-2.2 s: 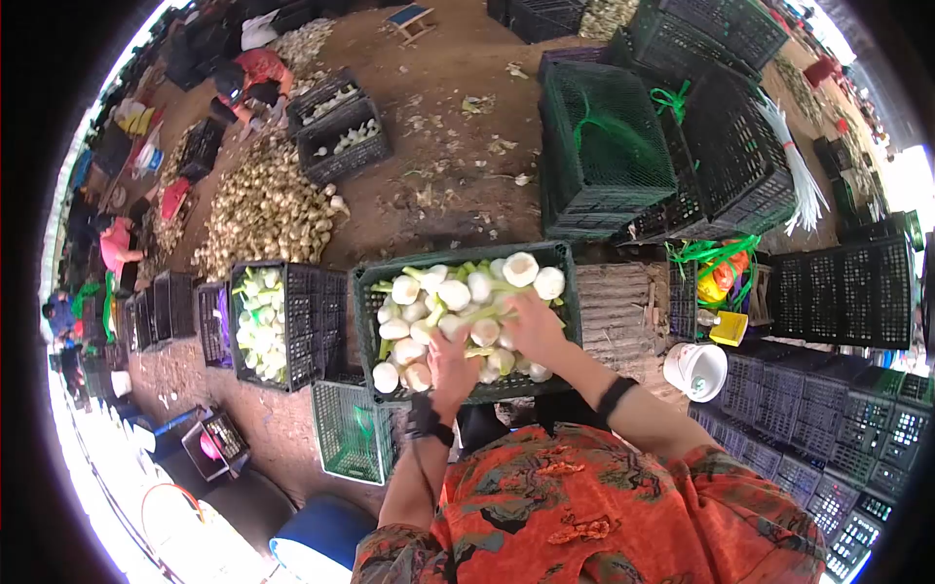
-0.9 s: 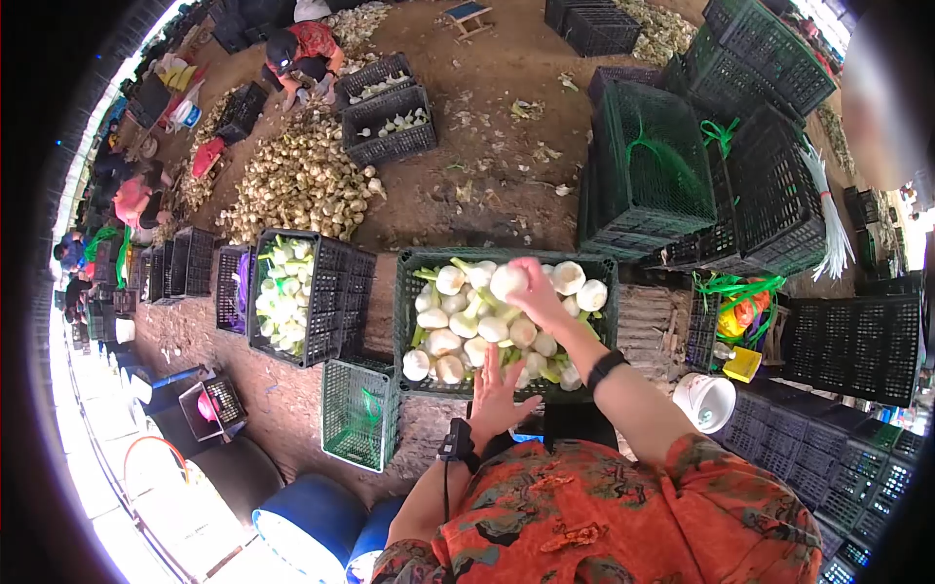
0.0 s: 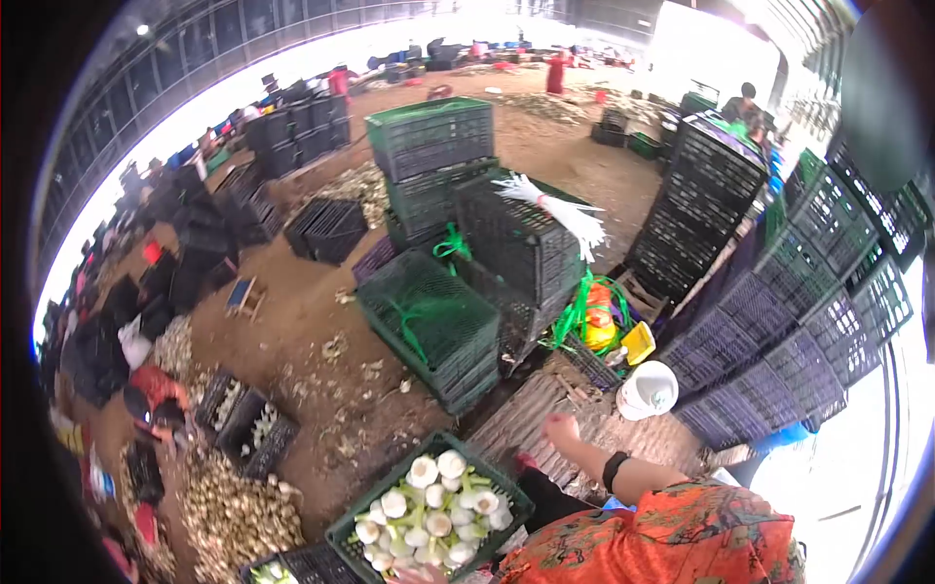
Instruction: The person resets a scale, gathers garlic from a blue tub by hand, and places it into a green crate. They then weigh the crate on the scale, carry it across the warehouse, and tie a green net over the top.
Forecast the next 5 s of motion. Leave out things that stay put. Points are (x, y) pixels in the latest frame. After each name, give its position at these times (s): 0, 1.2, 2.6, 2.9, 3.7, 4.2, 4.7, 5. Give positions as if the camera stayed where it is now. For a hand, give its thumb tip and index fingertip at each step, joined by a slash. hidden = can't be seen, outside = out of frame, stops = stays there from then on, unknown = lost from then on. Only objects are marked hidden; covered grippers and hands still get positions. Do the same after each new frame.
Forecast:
left hand: (427, 562)/(392, 568) outside outside outside (329, 521)/(341, 531) (365, 554)/(362, 555) (356, 569)/(362, 565) (355, 572)/(360, 574)
right hand: (544, 416)/(543, 420) (599, 440)/(600, 440) (522, 457)/(522, 459) (518, 461)/(518, 460) (523, 465)/(524, 467) (528, 466)/(531, 462) (522, 463)/(524, 464) (524, 459)/(528, 457)

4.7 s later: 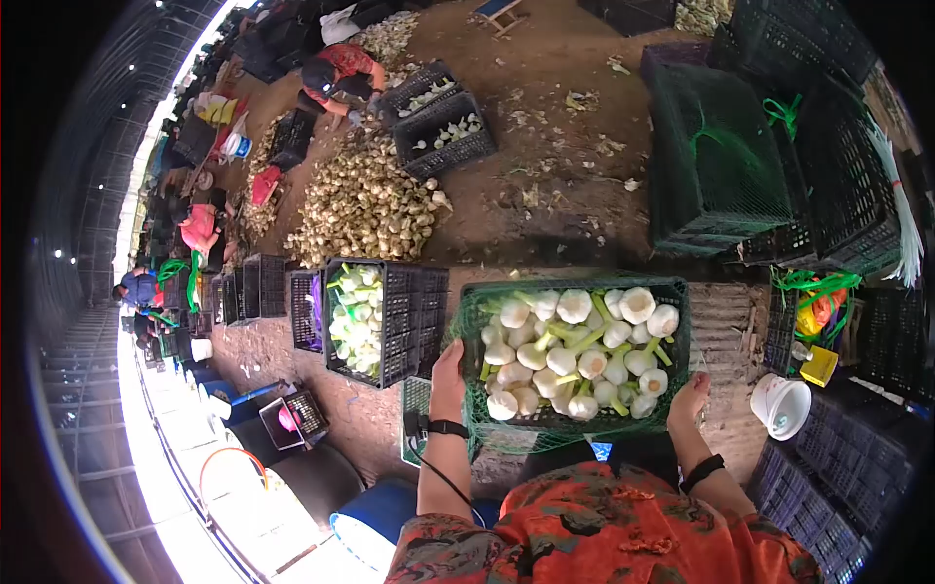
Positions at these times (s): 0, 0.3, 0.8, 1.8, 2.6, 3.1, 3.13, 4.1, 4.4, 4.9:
green mesh net: (571, 365) (577, 353) (581, 350) (596, 352) (647, 350) (597, 375) (598, 373) (588, 361) (585, 340) (588, 389)
white zip tie: hidden hidden hidden hidden hidden (722, 406) (740, 387) (711, 281) (697, 292) (772, 446)
left hand: (461, 342)/(469, 339) (456, 342)/(457, 345) (459, 333)/(466, 333) (658, 260)/(621, 271) (729, 292)/(713, 294) (615, 398)/(617, 393) (609, 401)/(610, 396) (453, 377)/(417, 362) (511, 384)/(507, 381) (506, 418)/(496, 403)
right hand: (696, 374)/(694, 375) (696, 368)/(698, 368) (701, 372)/(699, 371) (692, 376)/(692, 378) (697, 377)/(697, 379) (729, 386)/(727, 385) (735, 388)/(733, 387) (724, 371)/(723, 368) (670, 381)/(666, 378) (784, 477)/(792, 466)

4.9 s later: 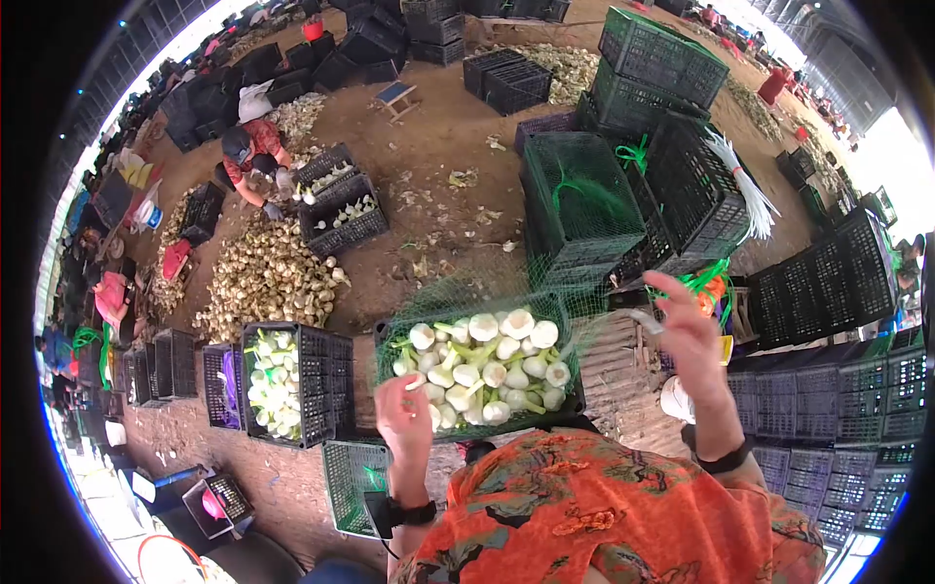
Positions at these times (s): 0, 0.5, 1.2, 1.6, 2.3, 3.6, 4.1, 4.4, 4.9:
green mesh net: (489, 347) (489, 348) (486, 340) (468, 351) (457, 354) (498, 354) (490, 361) stops
white zip tie: (631, 315) (673, 325) (614, 297) hidden hidden hidden hidden hidden hidden
left hand: (431, 392)/(421, 378) (539, 436)/(533, 422) (525, 347)/(493, 327) (547, 387)/(526, 352) (514, 343)/(522, 338) (453, 395)/(431, 356) (500, 356)/(493, 345) (473, 387)/(459, 365) (471, 354)/(473, 356)
right hand: (656, 334)/(656, 324) (645, 280)/(648, 271) (605, 303)/(598, 303) (594, 303)/(588, 303) (546, 332)/(548, 342) (493, 368)/(494, 361) (495, 366)/(485, 367) stops

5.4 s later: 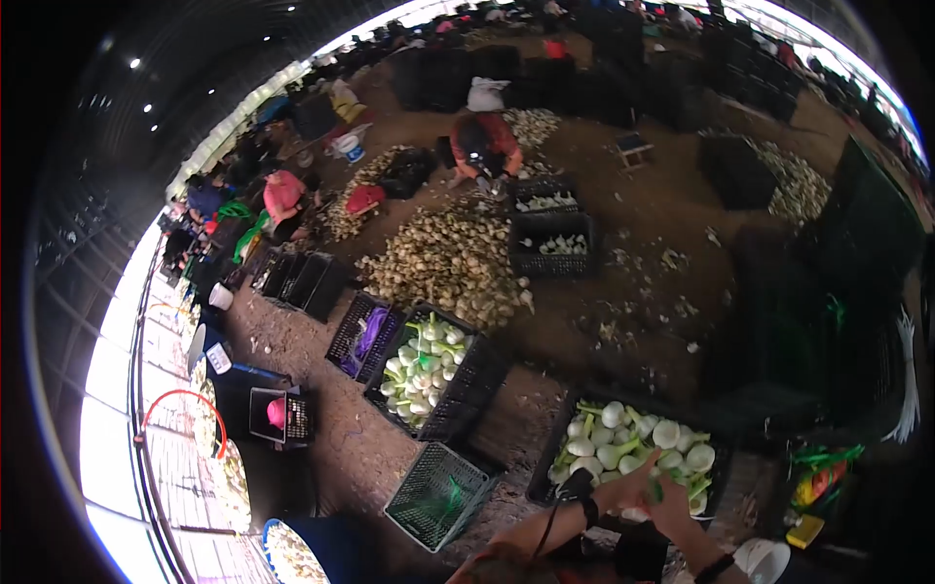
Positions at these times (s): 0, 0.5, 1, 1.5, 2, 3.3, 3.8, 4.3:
green mesh net: (653, 489) (644, 505) (635, 500) (635, 504) (661, 496) (672, 484) (669, 483) (649, 495)
white zip tie: hidden hidden (683, 551) (676, 475) hidden hidden hidden (655, 475)
left hand: (652, 461)/(668, 465) (664, 478)/(672, 485) (675, 475)/(669, 499) (676, 475)/(671, 498) (665, 464)/(668, 474) (667, 467)/(668, 468) (666, 467)/(667, 468) (662, 470)/(661, 480)
right hand: (646, 496)/(653, 487) (645, 504)/(649, 494) (737, 499)/(732, 497) (711, 410)/(706, 411) (618, 494)/(614, 486) (614, 467)/(599, 469) (636, 508)/(633, 521) (652, 460)/(659, 461)

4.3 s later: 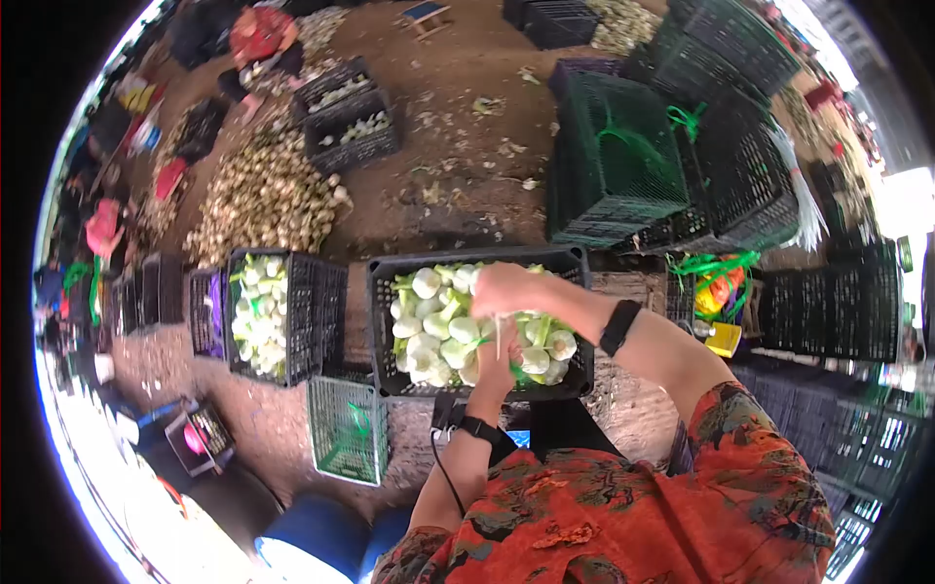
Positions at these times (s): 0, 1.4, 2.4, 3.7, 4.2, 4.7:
green mesh net: (507, 355) (540, 346) (529, 349) (522, 344) (527, 338) (534, 340)
white zip tie: (498, 333) (555, 329) (524, 277) (522, 365) (498, 334) (500, 329)
left hand: (509, 323)/(514, 334) (540, 357)/(527, 335) (512, 334)/(535, 328) (500, 343)/(531, 332) (524, 341)/(515, 340) (523, 336)/(516, 329)
right hand: (487, 317)/(496, 315) (551, 314)/(552, 315) (558, 359)/(554, 351) (523, 340)/(530, 346) (523, 340)/(519, 334) (533, 338)/(530, 332)

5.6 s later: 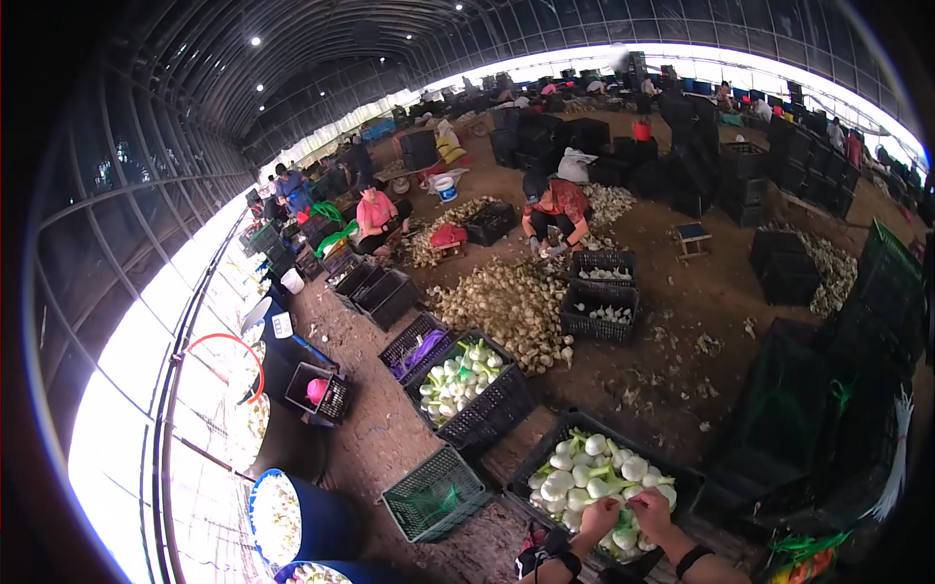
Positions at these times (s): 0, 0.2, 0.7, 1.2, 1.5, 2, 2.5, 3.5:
black crate of garlic: (602, 491) (602, 491) (602, 491) (611, 493) (550, 465) (438, 362) (439, 348) (434, 349)
green mesh net: (624, 520) (626, 521) (626, 522) (646, 522) (586, 480) (464, 363) (446, 349) (445, 346)
white zip tie: (621, 501) (628, 505) (635, 509) (658, 512) (597, 470) (464, 351) (443, 340) (443, 338)
white garlic bulb: (634, 469) (634, 469) (634, 469) (643, 466) (567, 425) (435, 330) (422, 325) (421, 328)
left hand: (618, 504)/(614, 501) (608, 502)/(607, 505) (544, 473)/(523, 455) (534, 454)/(538, 448) (481, 460)/(486, 455) (385, 393)/(386, 390) (395, 391)/(395, 391) (385, 438)/(392, 448)
right hand: (631, 504)/(633, 502) (640, 509)/(641, 508) (684, 513)/(691, 514) (698, 532)/(705, 531) (647, 456)/(650, 455) (498, 315)/(508, 325) (464, 305)/(474, 313) (492, 326)/(504, 325)

